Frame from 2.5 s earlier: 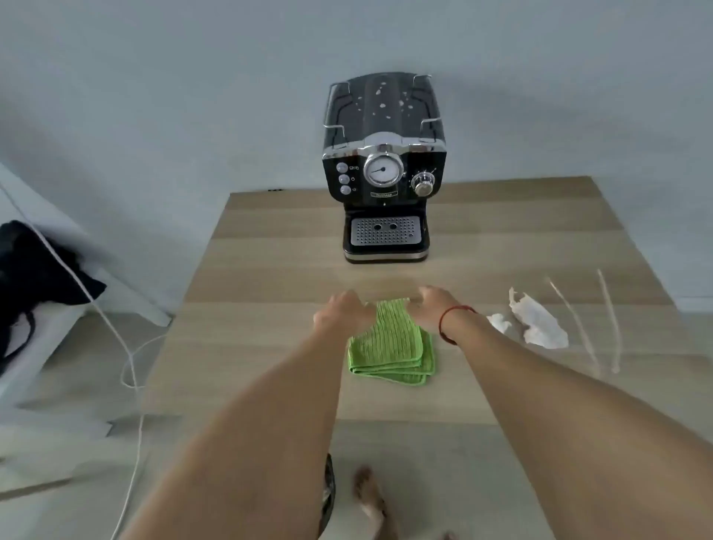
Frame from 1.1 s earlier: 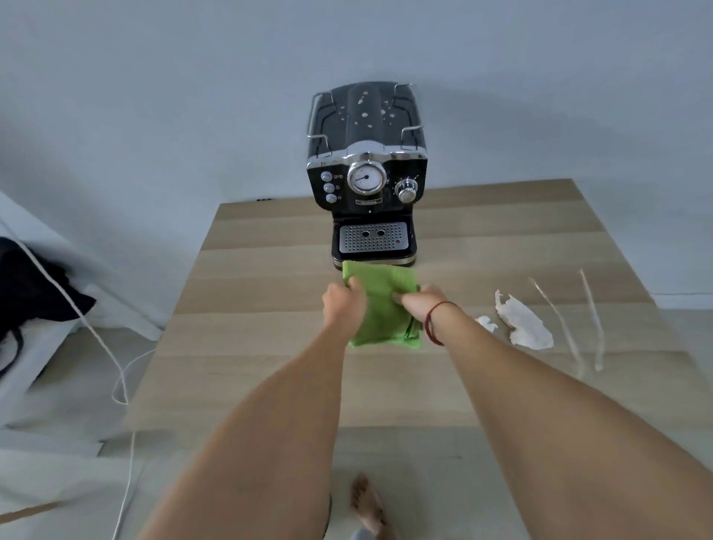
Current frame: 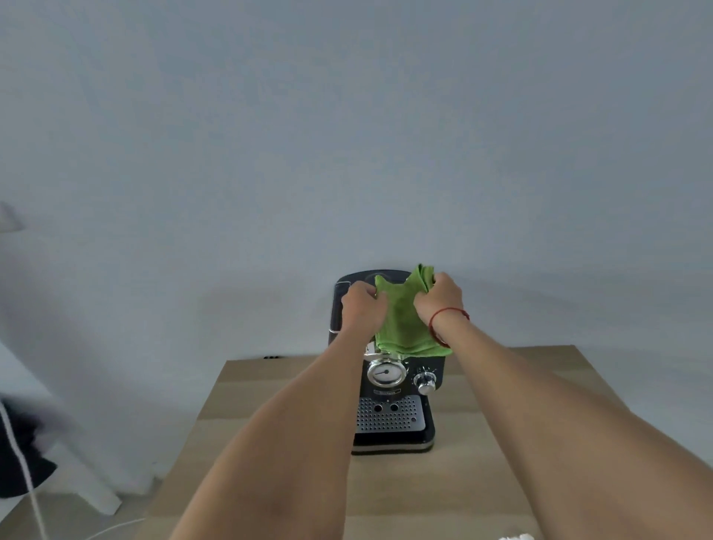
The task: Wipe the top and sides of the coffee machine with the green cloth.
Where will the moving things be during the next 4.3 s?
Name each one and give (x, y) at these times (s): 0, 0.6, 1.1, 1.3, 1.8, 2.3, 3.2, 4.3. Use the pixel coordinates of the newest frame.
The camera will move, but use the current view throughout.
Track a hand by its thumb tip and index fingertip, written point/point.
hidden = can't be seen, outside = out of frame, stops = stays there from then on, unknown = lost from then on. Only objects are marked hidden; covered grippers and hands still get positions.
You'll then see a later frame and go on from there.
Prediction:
green cloth: (408, 314) (412, 317) (410, 307) (405, 301) (401, 307) (399, 292) (404, 306) (391, 290)
left hand: (380, 294)/(380, 300) (337, 295)/(325, 287) (343, 289)/(338, 294) (344, 291)/(338, 294) (343, 291)/(331, 300) (335, 285)/(336, 297) (335, 287)/(333, 301) (335, 285)/(339, 295)
right hand: (425, 295)/(428, 288) (377, 308)/(390, 304) (384, 289)/(389, 281) (384, 282)/(388, 273) (376, 295)/(382, 280) (373, 276)/(373, 269) (386, 293)/(410, 285) (368, 275)/(364, 275)

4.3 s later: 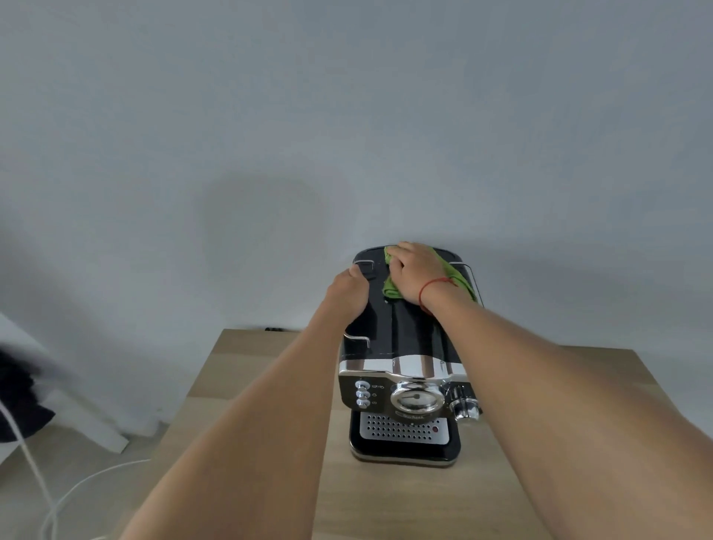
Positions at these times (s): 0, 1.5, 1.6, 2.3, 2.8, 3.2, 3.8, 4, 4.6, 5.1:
green cloth: (423, 277) (438, 268) (434, 267) (429, 307) (431, 291) (431, 328) (441, 299) (428, 323) (429, 318) (408, 297)
left hand: (351, 267)/(355, 278) (347, 274)/(352, 284) (349, 270)/(356, 282) (352, 273)/(345, 288) (349, 285)/(346, 305) (348, 286)/(345, 303) (342, 292)/(344, 298) (346, 285)/(346, 301) (447, 299)/(445, 301) (426, 277)/(405, 256)
right hand: (396, 256)/(389, 254) (441, 269)/(438, 269) (438, 263)/(435, 265) (411, 296)/(449, 278) (409, 278)/(452, 268) (398, 329)/(417, 292) (408, 287)/(433, 267) (390, 316)/(401, 280) (478, 287)/(471, 307) (473, 271)/(467, 296)

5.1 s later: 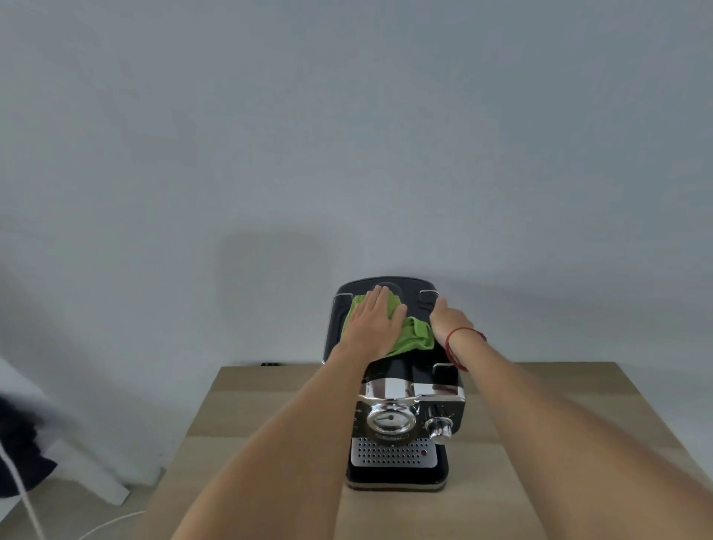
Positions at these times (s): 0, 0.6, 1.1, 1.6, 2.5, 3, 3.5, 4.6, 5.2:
green cloth: (388, 325) (396, 323) (394, 300) (395, 326) (377, 313) (389, 373) (358, 409) (392, 394) (386, 349)
left hand: (401, 306)/(384, 288) (402, 295)/(399, 309) (404, 288)/(391, 269) (418, 317)/(396, 291) (406, 303)/(348, 302) (413, 371)/(404, 339) (374, 424)/(366, 383) (412, 403)/(408, 412) (401, 343)/(377, 330)
right hand: (445, 298)/(445, 321) (446, 297)/(447, 321) (444, 297)/(444, 319) (446, 297)/(450, 320) (445, 297)/(448, 317) (444, 307)/(454, 320) (449, 325)/(452, 313) stops

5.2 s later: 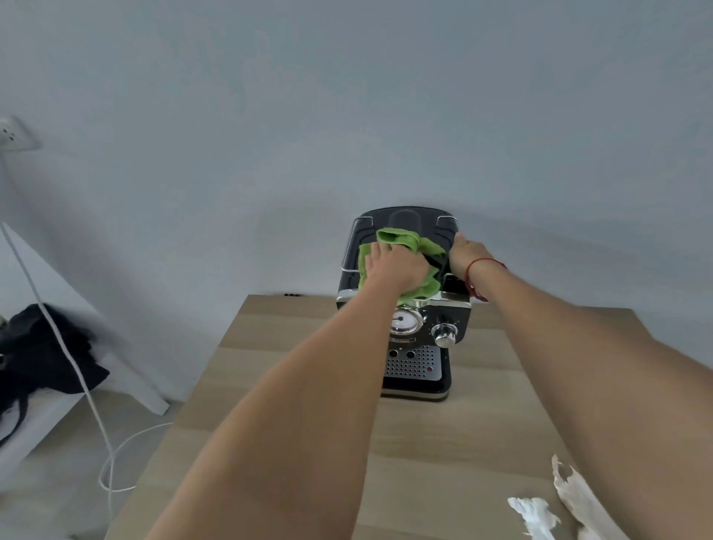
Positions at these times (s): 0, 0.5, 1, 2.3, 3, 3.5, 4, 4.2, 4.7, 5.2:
green cloth: (401, 265) (392, 240) (405, 277) (390, 212) (413, 257) (387, 236) (404, 250) (405, 260) (416, 226) (421, 226)
left hand: (415, 257)/(393, 249) (414, 232)/(374, 226) (427, 277)/(418, 249) (402, 203)/(375, 213) (431, 250)/(413, 248) (412, 223)/(362, 226) (425, 244)/(402, 228) (422, 255)/(415, 260) (438, 206)/(426, 212) (441, 201)/(427, 223)
right hand: (464, 240)/(464, 252) (465, 234)/(460, 251) (467, 239)/(462, 253) (463, 221)/(460, 246) (462, 219)/(466, 244) (464, 220)/(466, 243) stops

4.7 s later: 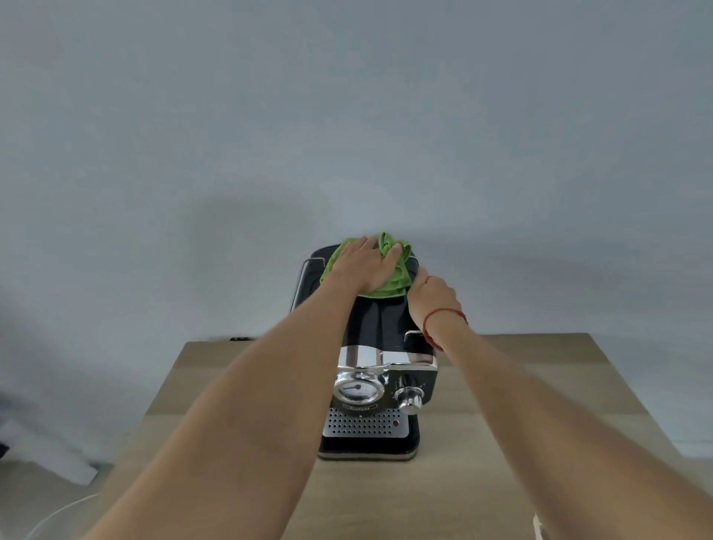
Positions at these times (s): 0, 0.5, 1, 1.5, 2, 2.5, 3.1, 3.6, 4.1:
green cloth: (372, 266) (379, 267) (370, 267) (363, 331) (324, 337) (357, 336) (372, 282) (371, 321) (374, 323)
left hand: (395, 246)/(382, 248) (398, 240)/(384, 263) (390, 266)/(375, 246) (379, 354)/(371, 319) (306, 339)/(307, 361) (357, 355)/(351, 371) (387, 284)/(369, 277) (365, 310)/(365, 310) (368, 353)/(318, 367)
right hand: (425, 267)/(419, 287) (426, 265)/(418, 286) (428, 264)/(426, 284) (423, 306)/(425, 295) (424, 305)/(423, 297) (425, 305)/(423, 299) (425, 291)/(420, 305) (424, 299)/(402, 323) (383, 383)/(391, 403)

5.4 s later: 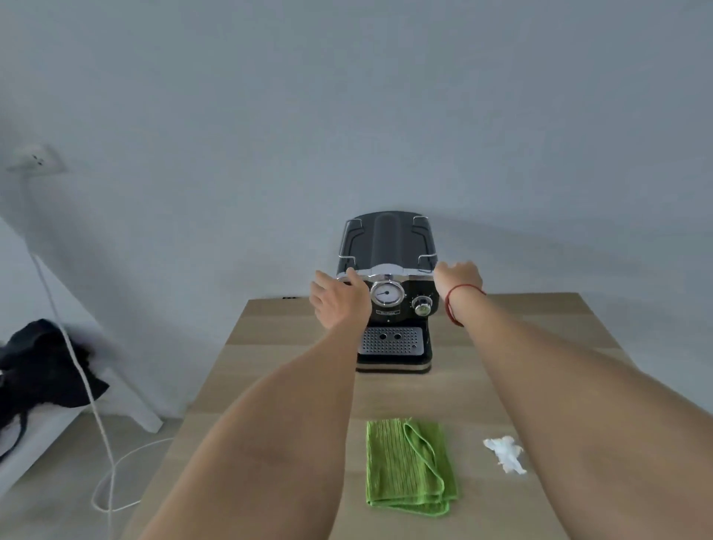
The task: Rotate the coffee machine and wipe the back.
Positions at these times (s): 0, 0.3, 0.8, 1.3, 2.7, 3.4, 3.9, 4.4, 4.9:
black and chrome coffee machine: (389, 291) (389, 291) (389, 291) (383, 287) (377, 270) (380, 270) (373, 265) stops
left hand: (348, 270)/(316, 274) (365, 257)/(336, 266) (359, 248)/(321, 258) (332, 239)/(308, 244) (337, 216)/(333, 230) (352, 218)/(348, 229) (343, 215)/(346, 227) (367, 310)/(347, 296) (386, 441)/(373, 447)
right hand: (443, 266)/(447, 271) (424, 244)/(429, 249) (421, 251)/(420, 255) (390, 251)/(394, 254) (411, 224)/(413, 235) (387, 227)/(401, 215) (373, 223)/(390, 212) (396, 316)/(415, 299) (413, 452)/(440, 445)

